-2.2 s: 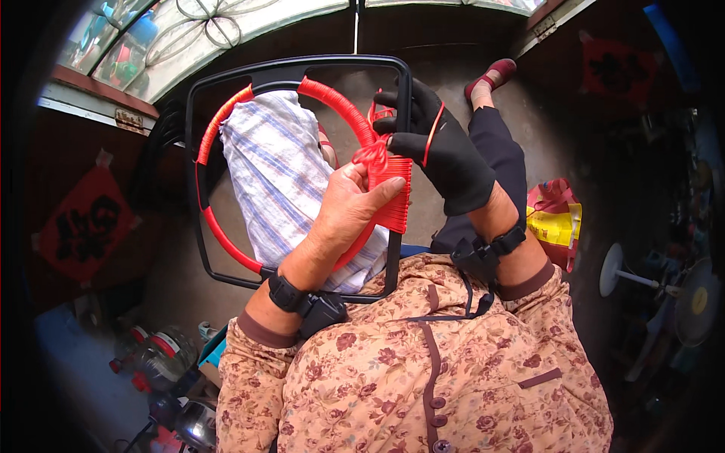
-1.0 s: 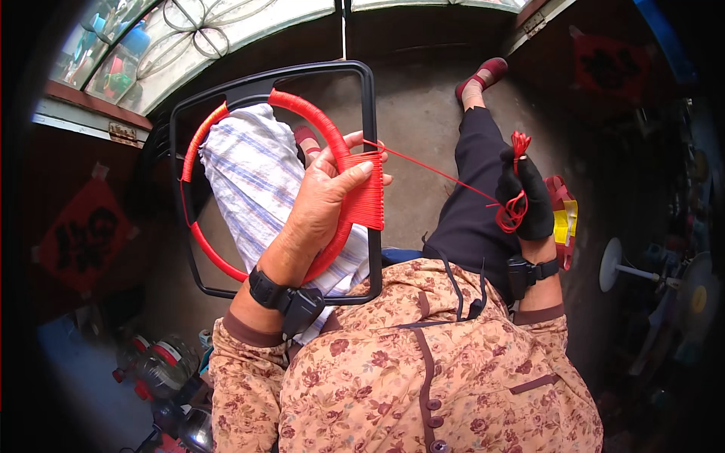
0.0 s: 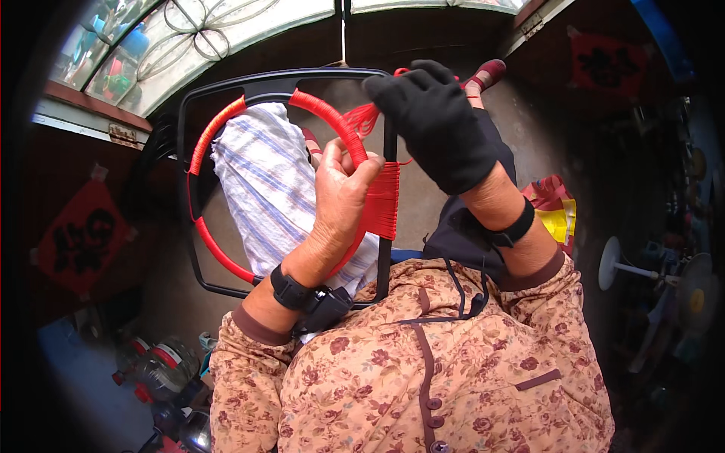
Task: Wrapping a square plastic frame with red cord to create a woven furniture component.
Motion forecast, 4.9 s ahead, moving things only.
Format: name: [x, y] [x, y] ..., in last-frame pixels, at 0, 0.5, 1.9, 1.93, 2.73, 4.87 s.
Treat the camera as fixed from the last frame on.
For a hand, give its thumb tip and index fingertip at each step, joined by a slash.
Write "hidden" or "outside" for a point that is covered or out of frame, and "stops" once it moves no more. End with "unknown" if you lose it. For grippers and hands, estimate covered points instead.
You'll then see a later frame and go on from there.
bundle of red cord: [368, 111] [368, 99] [389, 152] [391, 152] [467, 168] [400, 123]
left hand: [378, 157]/[364, 140] [364, 144]/[382, 147] [384, 157]/[387, 158] [383, 156]/[386, 156] [382, 154]/[374, 149] [377, 150]/[376, 143]
right hand: [396, 111]/[376, 87] [415, 123]/[413, 110] [401, 159]/[388, 143] [405, 154]/[393, 138] [461, 155]/[459, 147] [418, 105]/[400, 100]

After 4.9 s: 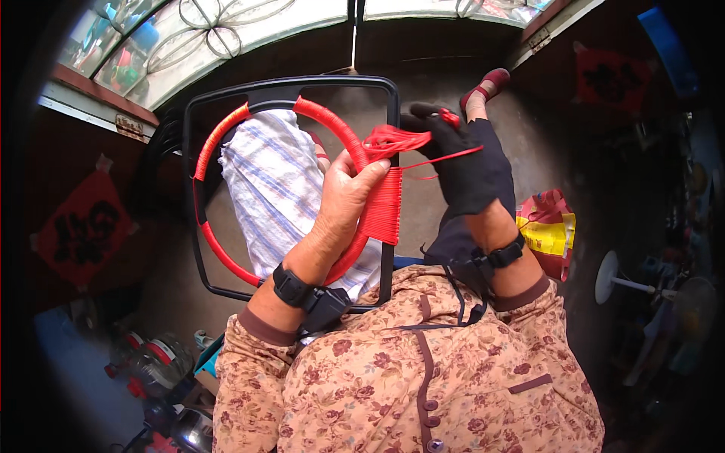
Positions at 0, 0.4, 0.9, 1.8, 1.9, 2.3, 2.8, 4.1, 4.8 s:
bundle of red cord: [408, 136] [537, 209] [428, 184] [472, 159] [472, 119] [386, 102] [477, 144] [482, 159] [389, 156]
right hand: [426, 119]/[409, 113] [567, 182]/[558, 172] [418, 164]/[396, 156] [460, 137]/[467, 124] [471, 126]/[479, 106] [389, 138]/[377, 122] [493, 130]/[485, 125] [473, 134]/[466, 131] [386, 139]/[386, 100]

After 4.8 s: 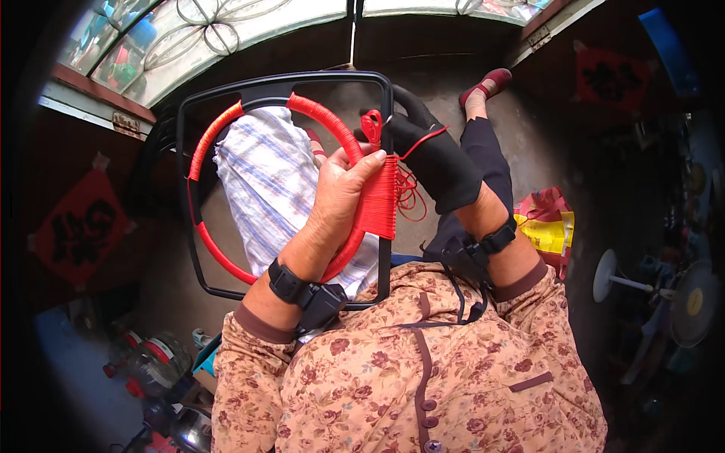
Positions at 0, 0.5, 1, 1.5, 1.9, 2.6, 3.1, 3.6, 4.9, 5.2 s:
bundle of red cord: [385, 153] [405, 138] [548, 189] [501, 207] [494, 167] [394, 109] [469, 162] [498, 190] [381, 134] [396, 143]
right hand: [382, 136]/[382, 96] [424, 143]/[422, 127] [568, 159]/[561, 144] [509, 174]/[501, 177] [504, 152]/[505, 138] [416, 124]/[416, 103] [515, 129]/[494, 112] [484, 173]/[484, 174] [391, 143]/[393, 114] [424, 150]/[423, 135]

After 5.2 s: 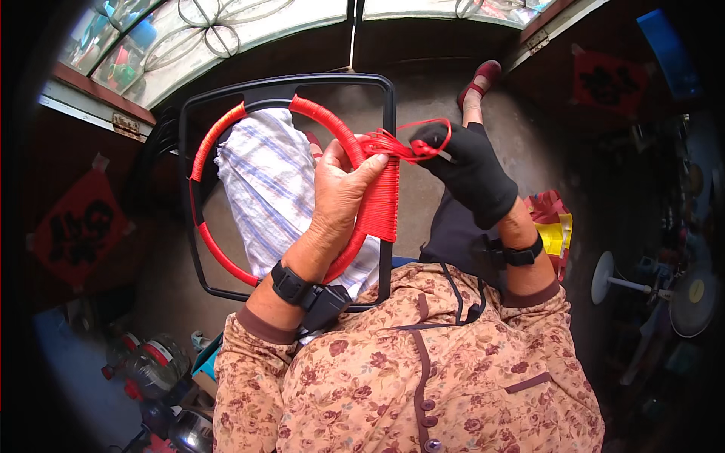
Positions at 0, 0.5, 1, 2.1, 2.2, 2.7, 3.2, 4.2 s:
black square plastic frame with red-wrapped ring: [289, 191] [290, 190] [290, 189] [291, 185] [293, 184] [289, 187] [281, 175] [407, 111]
bundle of red cord: [397, 146] [506, 194] [450, 174] [453, 209] [453, 210] [420, 207] [405, 210] [479, 179]
left hand: [381, 153]/[372, 145] [389, 153]/[387, 145] [383, 151]/[380, 153] [393, 163]/[388, 170] [395, 162]/[390, 170] [353, 139]/[367, 150] [180, 271]/[194, 294] [330, 428]/[337, 431]
right hand: [424, 154]/[423, 138] [509, 160]/[496, 150] [444, 148]/[438, 148] [454, 178]/[442, 187] [455, 180]/[442, 189] [405, 189]/[392, 190] [389, 184]/[373, 180] [493, 157]/[488, 135]

